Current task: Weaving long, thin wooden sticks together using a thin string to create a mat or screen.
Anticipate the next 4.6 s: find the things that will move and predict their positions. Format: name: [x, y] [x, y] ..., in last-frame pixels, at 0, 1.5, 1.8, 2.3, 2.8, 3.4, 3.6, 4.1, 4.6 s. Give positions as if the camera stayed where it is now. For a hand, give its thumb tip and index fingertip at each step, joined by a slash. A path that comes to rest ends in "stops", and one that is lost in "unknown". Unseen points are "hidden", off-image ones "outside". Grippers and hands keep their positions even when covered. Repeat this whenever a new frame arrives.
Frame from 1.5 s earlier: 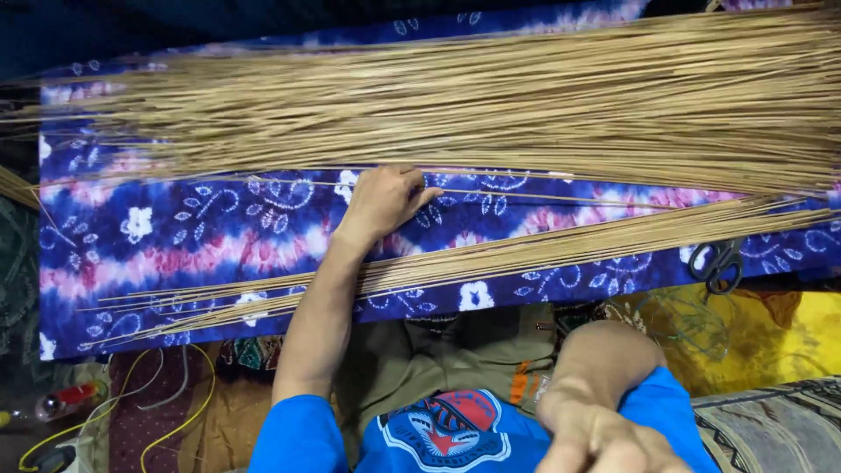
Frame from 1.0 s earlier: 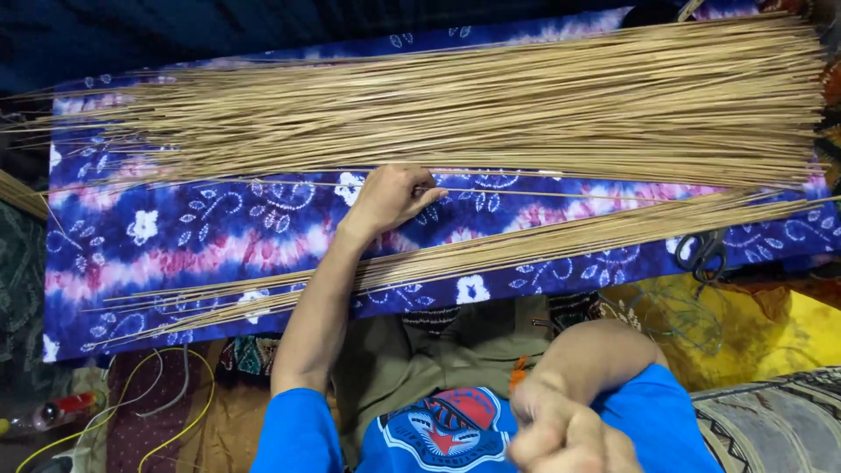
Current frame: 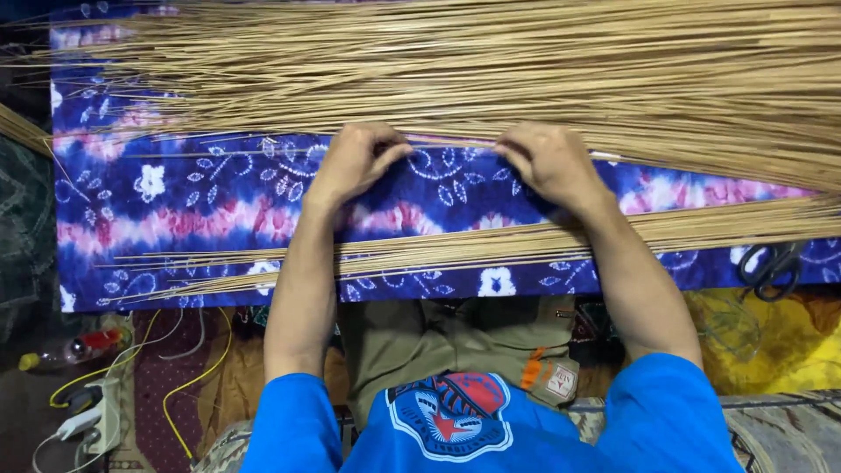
long thin wooden stick: [457, 145] [463, 153] [465, 164] [469, 161] stops
left hand: [412, 149]/[411, 148] [438, 151]/[441, 148] [454, 165]/[458, 161] [458, 164]/[461, 160] [457, 163]/[460, 159] [457, 160]/[458, 159] [451, 156]/[452, 154] stops
right hand: [500, 148]/[501, 145] [489, 153]/[489, 150] [472, 164]/[477, 166] [478, 164]/[479, 165] [480, 165]/[477, 167] [484, 165]/[475, 165] [495, 163]/[482, 162] [495, 162]/[488, 161] [500, 161]/[488, 160]

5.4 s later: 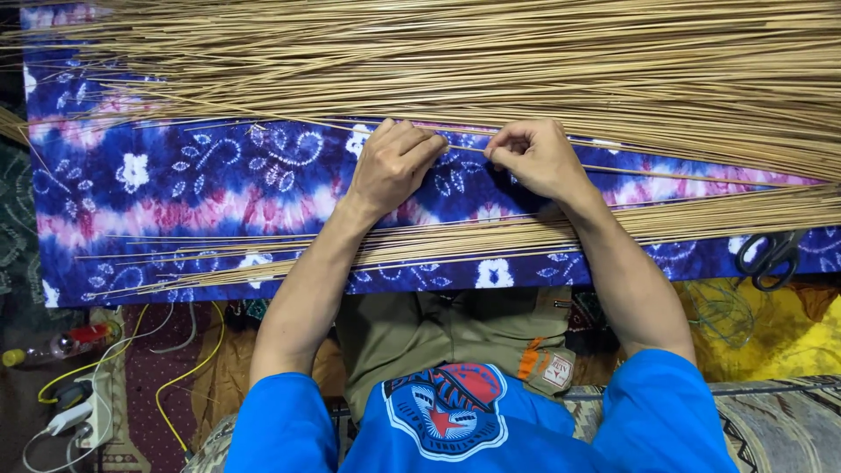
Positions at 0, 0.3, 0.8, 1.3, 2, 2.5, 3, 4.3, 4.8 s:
long thin wooden stick: [468, 148] [469, 150] [468, 147] [459, 142] [292, 150] [270, 151] [423, 133] [456, 137] [456, 138]
left hand: [444, 145]/[445, 144] [444, 144]/[444, 145] [442, 141]/[441, 141] [431, 135]/[432, 135] [257, 155]/[256, 155] [244, 156]/[244, 155] [398, 137]/[396, 133] [440, 134]/[437, 131] [440, 133]/[436, 133]
right hand: [495, 155]/[485, 154] [498, 152]/[486, 153] [495, 152]/[483, 152] [482, 145]/[473, 146] [309, 120]/[316, 143] [289, 143]/[299, 144] [443, 137]/[445, 137] [478, 142]/[469, 141] [478, 145]/[466, 140]

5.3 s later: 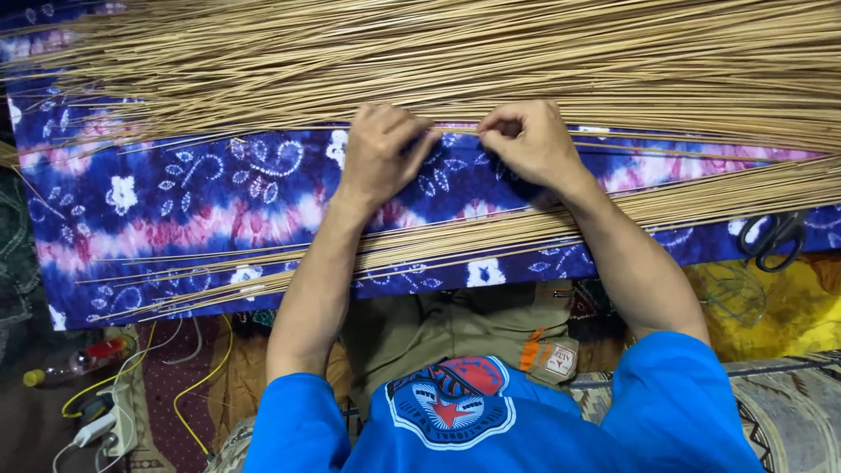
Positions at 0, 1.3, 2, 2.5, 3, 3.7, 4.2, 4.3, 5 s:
long thin wooden stick: [460, 131] [445, 142] [443, 142] [450, 140] stops
right hand: [486, 138]/[476, 133] [463, 144]/[461, 143] [462, 147]/[460, 145] [468, 140]/[469, 141] [473, 138]/[472, 139] [473, 139]/[472, 141] [477, 139]/[470, 140] [473, 141]/[467, 140] [485, 146]/[471, 143]

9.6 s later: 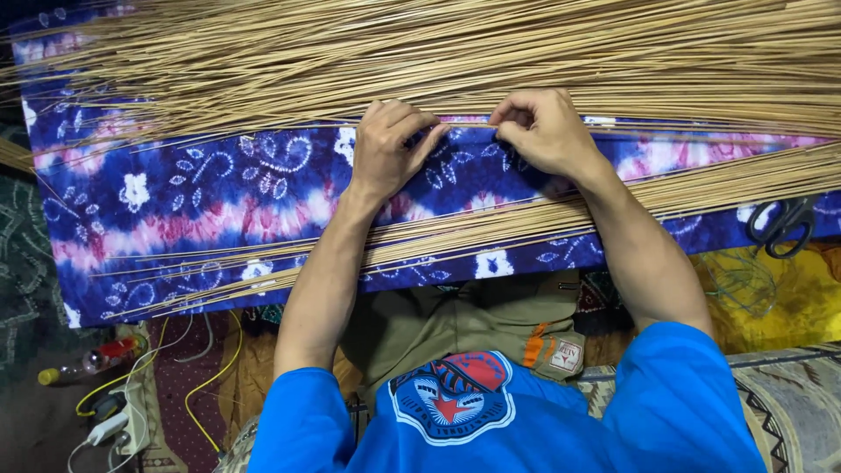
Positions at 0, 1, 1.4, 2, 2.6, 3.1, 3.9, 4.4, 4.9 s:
left hand: [446, 126]/[435, 121] [443, 114]/[432, 110] [442, 118]/[430, 112] [446, 123]/[433, 118] [444, 123]/[432, 119] [458, 135]/[456, 129] [458, 133]/[455, 130] [466, 137]/[457, 126] [466, 138]/[457, 128]
right hand: [504, 126]/[493, 127] [490, 107]/[491, 107] [496, 115]/[490, 111] [488, 120]/[490, 118] [494, 116]/[499, 121] [489, 129]/[487, 127] [498, 129]/[490, 120] [492, 126]/[497, 109] [482, 128]/[496, 117]

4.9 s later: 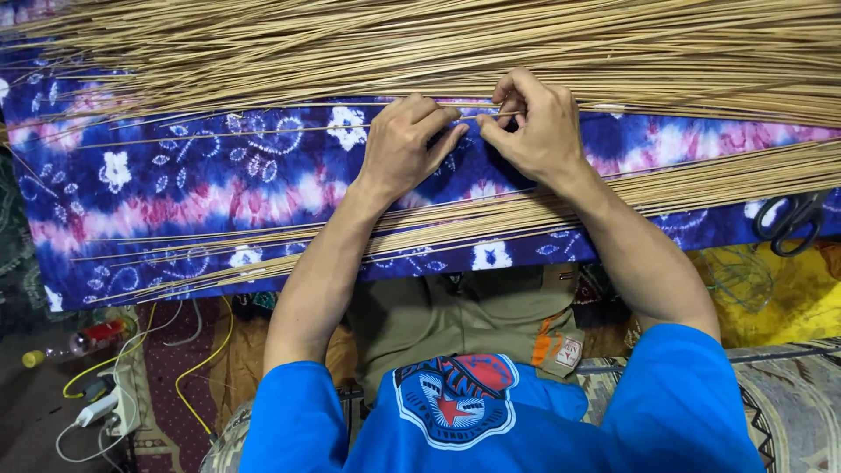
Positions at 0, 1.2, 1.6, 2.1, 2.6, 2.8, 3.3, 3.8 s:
right hand: [483, 115]/[498, 103] [487, 119]/[494, 113] [485, 116]/[496, 107] [490, 117]/[496, 111] [491, 117]/[490, 113] [476, 123]/[483, 118] [497, 114]/[500, 106] [513, 117]/[512, 110]

